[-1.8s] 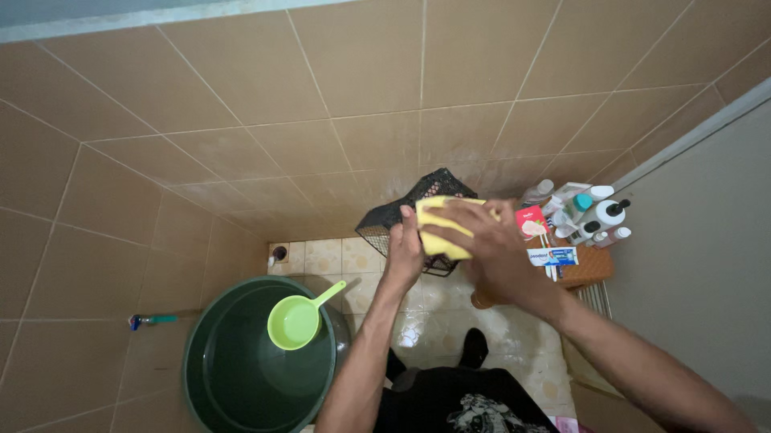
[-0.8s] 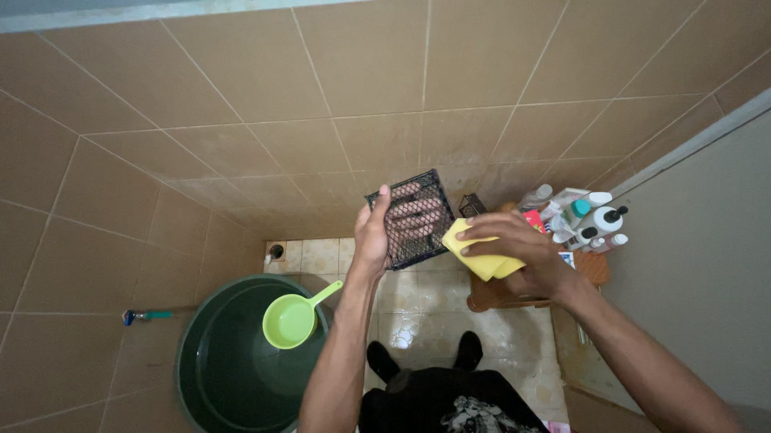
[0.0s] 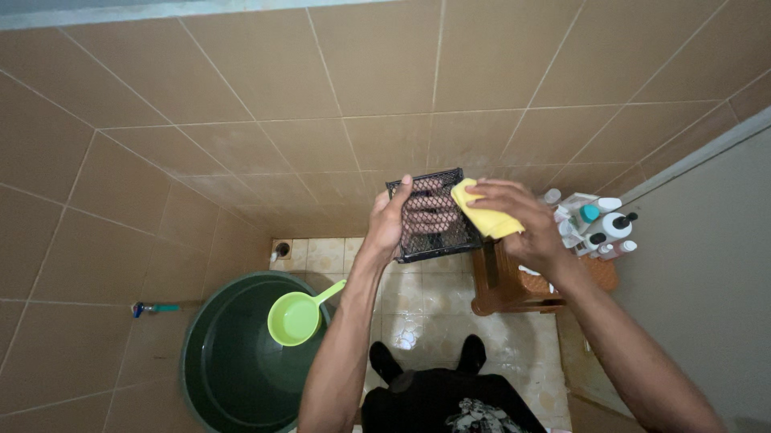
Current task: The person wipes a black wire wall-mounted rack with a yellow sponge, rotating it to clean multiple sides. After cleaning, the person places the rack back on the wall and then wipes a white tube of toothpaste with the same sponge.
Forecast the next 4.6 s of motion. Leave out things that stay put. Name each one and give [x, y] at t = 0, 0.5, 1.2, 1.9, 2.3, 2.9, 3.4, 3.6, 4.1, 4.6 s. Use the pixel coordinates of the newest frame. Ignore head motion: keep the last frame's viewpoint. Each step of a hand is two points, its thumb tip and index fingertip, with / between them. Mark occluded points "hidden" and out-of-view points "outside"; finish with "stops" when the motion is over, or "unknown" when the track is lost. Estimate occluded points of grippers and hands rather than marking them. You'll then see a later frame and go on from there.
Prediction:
black wire mesh rack: [436, 216] [430, 208] [425, 189] [427, 190] [429, 190] [428, 192] stops
yellow sponge cloth: [484, 209] [479, 202] [475, 209] [473, 221] [475, 223] [497, 202] [495, 209] [464, 245] stops
left hand: [407, 178]/[427, 189] [399, 170]/[427, 179] [379, 175]/[417, 156] [380, 182]/[417, 162] [382, 182]/[419, 164] [383, 183]/[420, 165] [384, 184]/[422, 167] [382, 184]/[422, 168] stops
right hand: [493, 217]/[469, 205] [486, 214]/[468, 198] [475, 235]/[462, 200] [472, 241]/[457, 218] [481, 253]/[462, 225] [500, 230]/[482, 199] [475, 235]/[474, 205] [463, 276]/[441, 253] [466, 280]/[441, 255] [463, 281]/[450, 252]

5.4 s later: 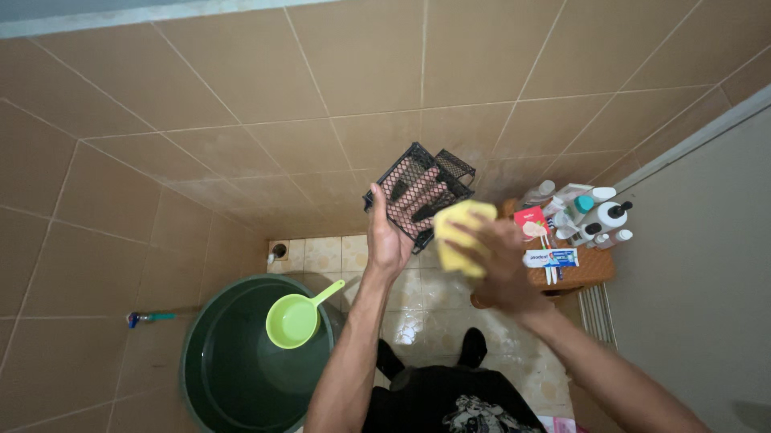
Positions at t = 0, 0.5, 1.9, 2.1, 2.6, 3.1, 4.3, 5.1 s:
yellow sponge cloth: [464, 237] [468, 240] [470, 241] [478, 238] [487, 235] [481, 243] [478, 237] [492, 227]
right hand: [463, 266]/[449, 238] [465, 272]/[451, 244] [462, 259]/[458, 236] [476, 258]/[461, 234] [482, 264]/[471, 236] [474, 265]/[465, 238] [469, 260]/[460, 241] [483, 243]/[488, 210]

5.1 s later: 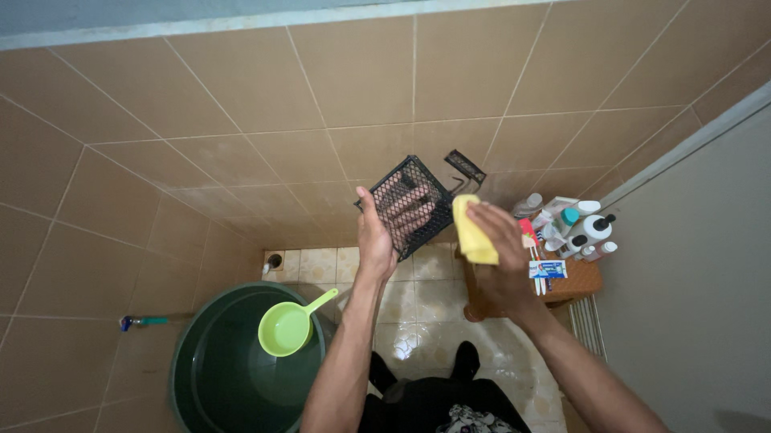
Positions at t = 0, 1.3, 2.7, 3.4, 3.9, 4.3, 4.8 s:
black wire mesh rack: [414, 203] [412, 207] [466, 240] [438, 199] [417, 187] [406, 181] [402, 176]
yellow sponge cloth: [475, 230] [470, 247] [539, 259] [514, 238] [499, 227] [490, 233] [469, 245]
left hand: [358, 190]/[402, 181] [347, 201]/[392, 189] [460, 240]/[461, 229] [457, 246]/[459, 239] [447, 256]/[459, 244] [444, 267]/[453, 257] [445, 267]/[449, 261]
right hand: [467, 246]/[470, 213] [472, 255]/[465, 229] [545, 272]/[535, 241] [518, 250]/[514, 223] [511, 245]/[492, 216] [492, 241]/[478, 224] [483, 277]/[459, 248]

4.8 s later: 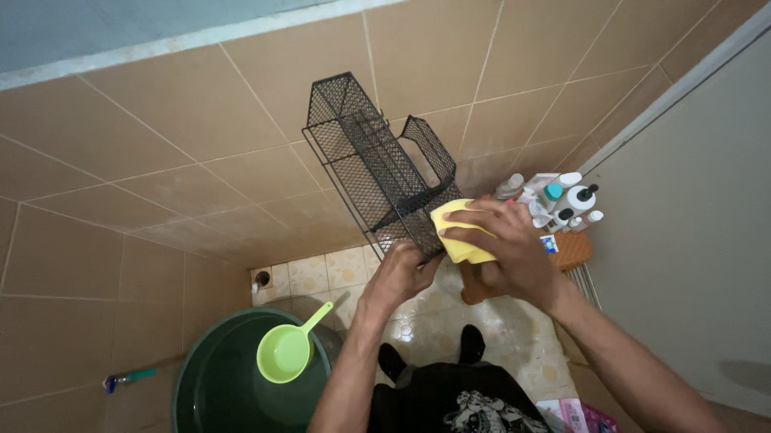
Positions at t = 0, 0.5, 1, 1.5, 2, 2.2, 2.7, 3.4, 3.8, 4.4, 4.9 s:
black wire mesh rack: [382, 172] [383, 173] [417, 179] [435, 189] [443, 201] [442, 206] [413, 190] [401, 183] [393, 178] [382, 178] [383, 176]
yellow sponge cloth: [463, 230] [459, 211] [495, 170] [491, 162] [508, 167] [513, 170] [508, 210] [486, 238] [487, 226] [490, 220] [472, 247]
left hand: [443, 256]/[446, 249] [441, 257]/[448, 245] [457, 272]/[467, 257] [475, 281]/[477, 254] [410, 188]/[399, 199] [417, 192]/[421, 196] [397, 198]/[380, 192] [398, 203]/[365, 193] [398, 206]/[365, 195] [390, 209]/[356, 196] [386, 207]/[352, 196]
right hand: [482, 259]/[453, 235] [464, 241]/[450, 209] [495, 168]/[494, 149] [481, 185]/[489, 134] [501, 185]/[510, 148] [488, 186]/[514, 154] [519, 226]/[499, 198] [485, 266]/[476, 230] [479, 262]/[473, 228] [480, 267]/[473, 231] [476, 288]/[454, 258]

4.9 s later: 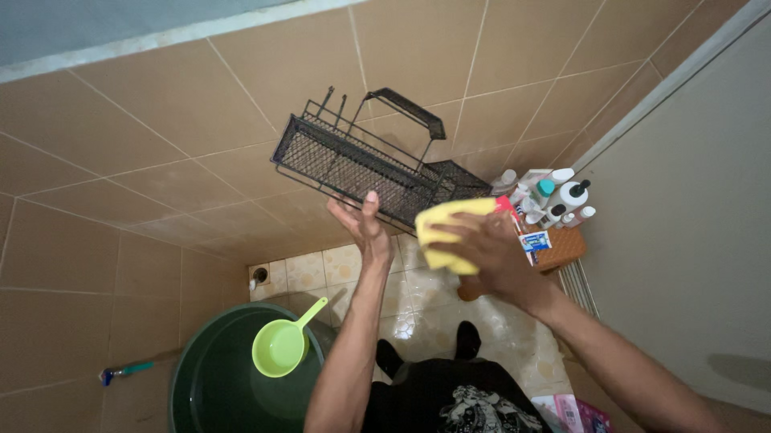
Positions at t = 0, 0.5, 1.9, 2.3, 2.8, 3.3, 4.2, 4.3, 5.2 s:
black wire mesh rack: [370, 166] [363, 170] [369, 181] [380, 194] [409, 225] [411, 232] [413, 235] stops
yellow sponge cloth: [453, 235] [459, 237] [455, 204] [459, 193] [425, 196] [432, 192] [425, 172] [424, 181] [432, 164]
left hand: [371, 196]/[340, 186] [360, 200]/[335, 190] [376, 202]/[337, 195] [377, 204]/[345, 190] [389, 211]/[373, 190] [391, 213]/[377, 193] [398, 213]/[380, 192] [397, 214]/[379, 192] [399, 218]/[377, 198]
right hand: [458, 275]/[435, 244] [451, 260]/[436, 231] [473, 230]/[446, 202] [478, 210]/[450, 189] [427, 228]/[409, 198] [447, 217]/[410, 202] [442, 202]/[404, 180] [447, 217]/[403, 197] [447, 193]/[416, 162]

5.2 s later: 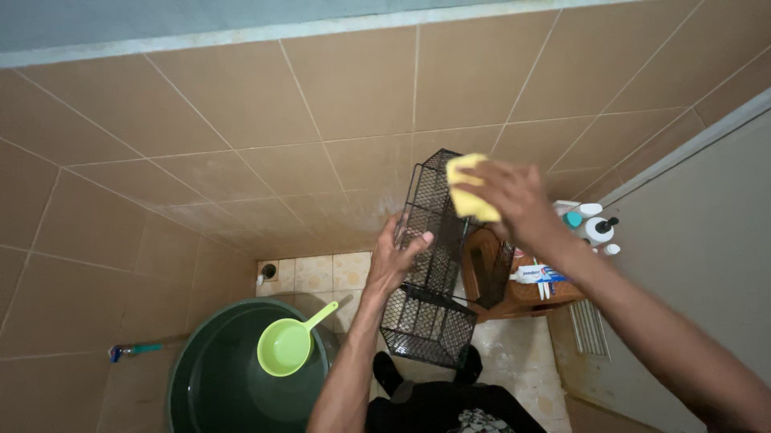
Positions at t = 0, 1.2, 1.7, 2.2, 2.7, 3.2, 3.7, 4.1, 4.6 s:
yellow sponge cloth: [472, 188] [453, 246] [448, 245] [442, 249] [476, 205] [463, 220] [464, 204] [467, 186] [471, 193]
left hand: [429, 236]/[407, 212] [409, 223]/[405, 211] [410, 218]/[399, 209] [413, 216]/[402, 209] [412, 223]/[404, 212] [412, 225]/[409, 212] [408, 225]/[407, 213] [412, 231]/[404, 218] [418, 234]/[407, 215]
right hand: [482, 218]/[458, 184] [467, 281]/[436, 259] [455, 279]/[428, 255] [465, 285]/[426, 254] [476, 232]/[452, 208] [460, 240]/[448, 219] [466, 235]/[451, 202] [480, 216]/[455, 186] [481, 224]/[456, 195]

